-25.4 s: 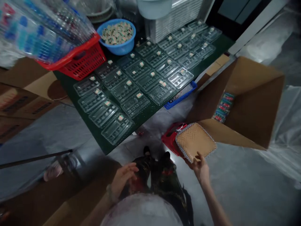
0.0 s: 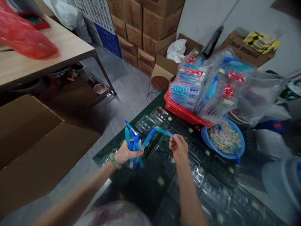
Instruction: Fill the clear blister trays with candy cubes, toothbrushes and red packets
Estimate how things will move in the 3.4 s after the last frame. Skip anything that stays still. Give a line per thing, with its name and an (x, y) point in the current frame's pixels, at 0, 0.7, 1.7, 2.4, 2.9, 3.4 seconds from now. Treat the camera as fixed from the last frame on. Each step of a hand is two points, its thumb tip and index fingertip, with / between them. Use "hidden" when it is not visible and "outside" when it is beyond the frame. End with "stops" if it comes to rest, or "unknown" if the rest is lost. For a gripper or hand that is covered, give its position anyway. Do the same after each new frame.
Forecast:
bunch of blue toothbrushes: (135, 146) (131, 149) (85, 218) (92, 184) (76, 164) (60, 168)
blue toothbrush: (165, 132) (159, 121) (160, 123) stops
blue toothbrush: hidden hidden hidden (119, 177) (137, 153) (133, 153)
left hand: (143, 154)/(140, 150) (139, 153)/(137, 150) (99, 209)/(98, 200) (102, 184)/(106, 174) (85, 163)/(86, 162) (71, 165)/(71, 165)
right hand: (174, 136)/(174, 136) (157, 125)/(158, 123) (150, 131)/(146, 133) (109, 190)/(110, 193) (132, 161)/(134, 160) (132, 157)/(134, 152)

